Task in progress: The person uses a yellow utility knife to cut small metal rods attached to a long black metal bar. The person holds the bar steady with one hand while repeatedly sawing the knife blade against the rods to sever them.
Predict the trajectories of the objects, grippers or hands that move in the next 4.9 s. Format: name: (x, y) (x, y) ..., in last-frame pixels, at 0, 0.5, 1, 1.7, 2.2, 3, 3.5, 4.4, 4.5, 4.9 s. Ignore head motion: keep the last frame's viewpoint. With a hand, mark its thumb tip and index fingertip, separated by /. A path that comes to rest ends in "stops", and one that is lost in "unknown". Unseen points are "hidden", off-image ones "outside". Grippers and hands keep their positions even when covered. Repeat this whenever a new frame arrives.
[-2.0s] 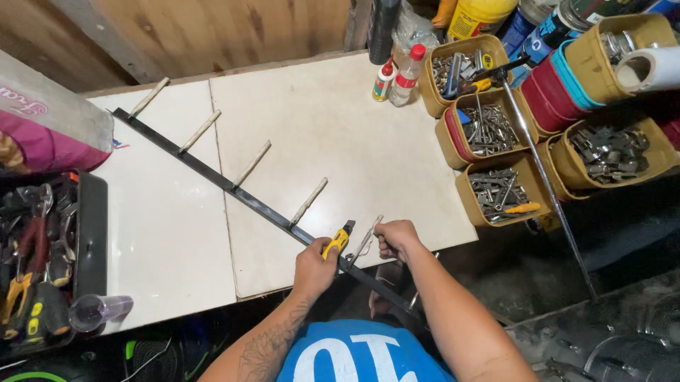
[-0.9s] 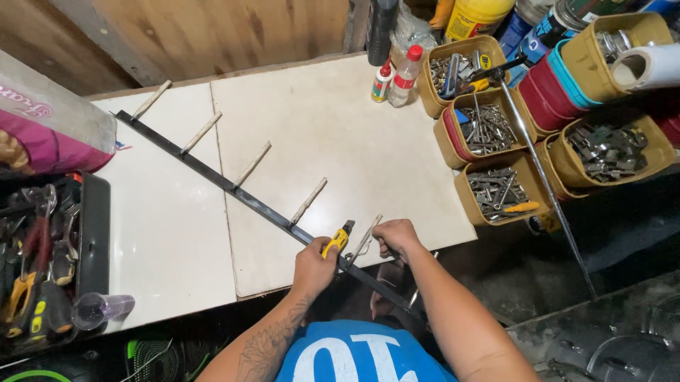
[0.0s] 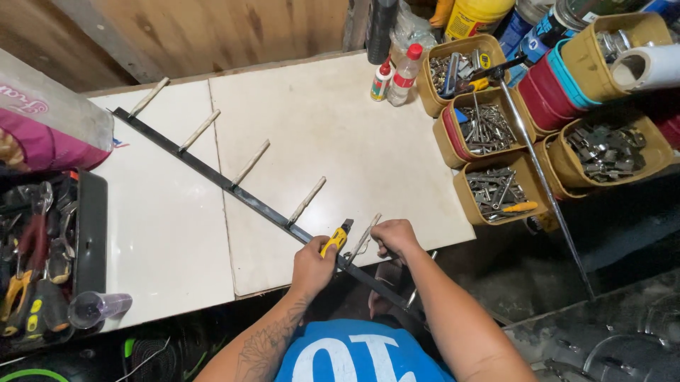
yellow utility knife: (338, 239) (337, 239) (337, 239) (338, 240) (338, 240) (338, 239) (348, 250) (356, 247) (356, 245) (359, 233)
left hand: (333, 246)/(329, 240) (333, 245)/(329, 241) (333, 246)/(329, 240) (335, 247)/(330, 241) (334, 246)/(330, 240) (334, 246)/(329, 240) (344, 262)/(341, 248) (352, 257)/(347, 249) (351, 255)/(346, 248) (357, 237)/(352, 235)

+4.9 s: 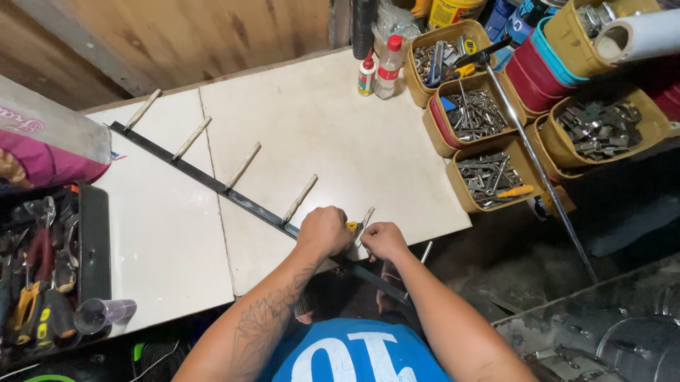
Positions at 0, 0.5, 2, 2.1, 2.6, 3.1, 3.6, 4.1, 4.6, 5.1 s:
yellow utility knife: (350, 227) (343, 216) (348, 214) (348, 211) (341, 210) (345, 215) (354, 217) (359, 221) (354, 211) (361, 204)
left hand: (347, 230)/(343, 230) (336, 215)/(334, 210) (341, 216)/(342, 208) (340, 212)/(342, 204) (332, 219)/(332, 209) (338, 221)/(336, 212) (351, 231)/(347, 222) (350, 237)/(352, 228) (346, 227)/(347, 216) (356, 220)/(354, 206)
right hand: (363, 242)/(362, 242) (365, 240)/(363, 241) (366, 230)/(363, 229) (367, 230)/(363, 229) (367, 230)/(363, 230) (366, 230)/(363, 229) (366, 229)/(363, 230) (367, 230)/(364, 231) (366, 231)/(363, 230) (364, 224)/(364, 229)

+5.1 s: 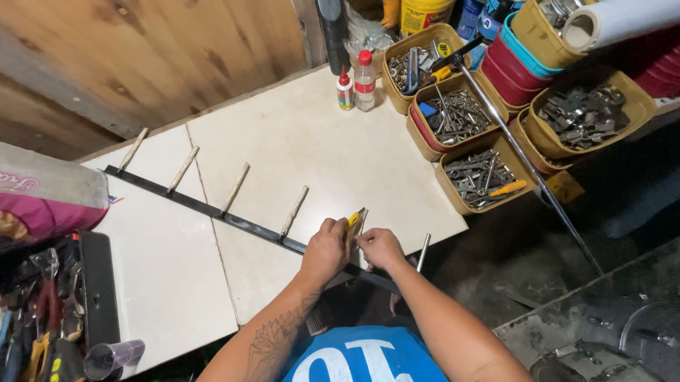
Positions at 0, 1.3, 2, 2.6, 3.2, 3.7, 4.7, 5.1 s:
left hand: (349, 237)/(346, 223) (348, 242)/(352, 223) (348, 247)/(352, 226) (346, 252)/(349, 232) (346, 248)/(345, 232) (352, 247)/(349, 226) (345, 260)/(347, 233) (339, 268)/(343, 237)

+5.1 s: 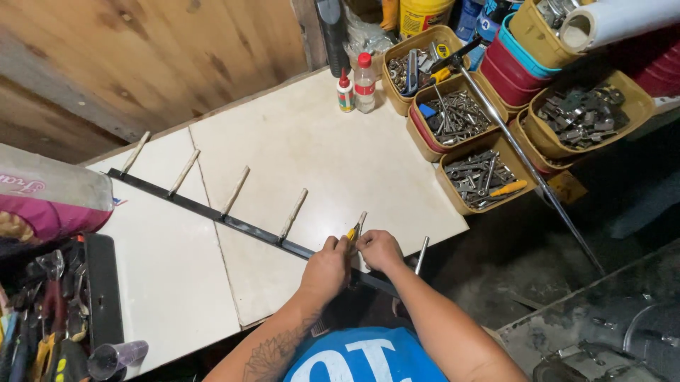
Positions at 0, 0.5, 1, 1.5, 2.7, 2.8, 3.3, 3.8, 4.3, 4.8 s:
yellow utility knife: (352, 235) (347, 242) (350, 241) (348, 237) (349, 241) (350, 241) (347, 241) (328, 229) (345, 241) (336, 228)
left hand: (341, 268)/(345, 238) (339, 266)/(340, 248) (339, 259)/(344, 248) (338, 256)/(342, 242) (340, 261)/(343, 247) (340, 262)/(343, 247) (336, 262)/(342, 249) (328, 239)/(324, 228) (338, 256)/(341, 243) (333, 238)/(331, 226)

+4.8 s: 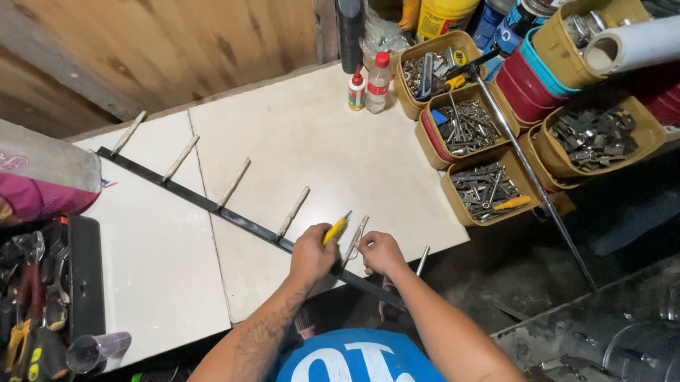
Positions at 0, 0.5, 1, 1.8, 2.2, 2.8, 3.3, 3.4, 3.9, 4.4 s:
yellow utility knife: (336, 229) (340, 242) (343, 244) (344, 243) (346, 240) (351, 236) (339, 240) stops
left hand: (333, 240)/(331, 227) (336, 252)/(333, 241) (338, 253)/(335, 242) (339, 256)/(341, 242) (338, 255)/(342, 242) (338, 253)/(343, 248) (336, 249)/(336, 237) stops

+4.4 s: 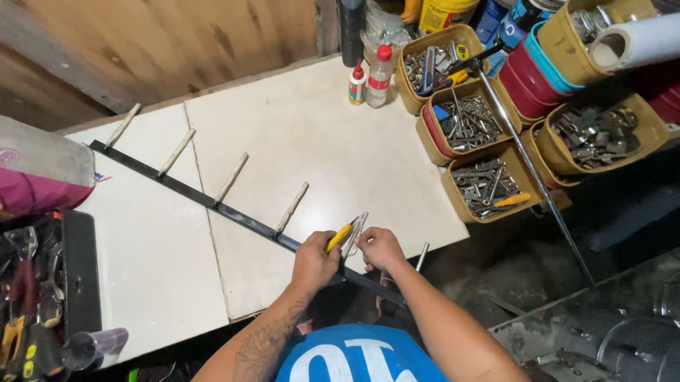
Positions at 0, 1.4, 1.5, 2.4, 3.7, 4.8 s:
right hand: (359, 242)/(357, 244) (359, 242)/(358, 246) (358, 242)/(358, 246) (358, 241)/(358, 245) (359, 241)/(359, 243) (365, 224)/(366, 227)

